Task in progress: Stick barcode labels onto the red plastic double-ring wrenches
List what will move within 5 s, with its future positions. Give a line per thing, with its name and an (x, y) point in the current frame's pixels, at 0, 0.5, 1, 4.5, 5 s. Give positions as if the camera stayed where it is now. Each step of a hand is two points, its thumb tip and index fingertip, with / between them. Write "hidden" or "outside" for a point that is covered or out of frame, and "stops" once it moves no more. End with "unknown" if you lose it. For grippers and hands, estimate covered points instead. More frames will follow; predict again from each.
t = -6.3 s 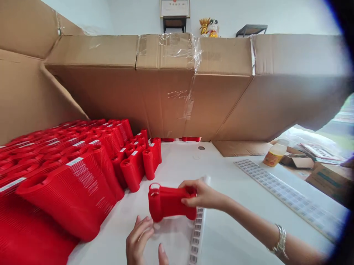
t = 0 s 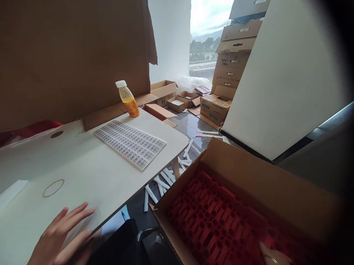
bundle of red wrenches: hidden (279, 244) (283, 241) (81, 151) (81, 151)

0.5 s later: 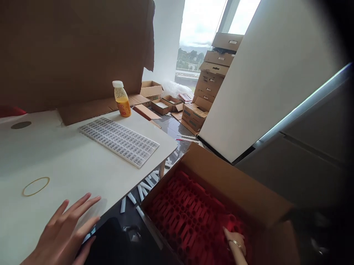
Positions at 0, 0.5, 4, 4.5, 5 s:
bundle of red wrenches: (232, 225) (235, 221) (54, 147) stops
bundle of red wrenches: hidden hidden hidden (244, 241) (235, 231)
right hand: (224, 225)/(233, 231) (232, 219)/(236, 218) (237, 240)/(240, 239) (229, 236)/(243, 239) (233, 237)/(239, 237)

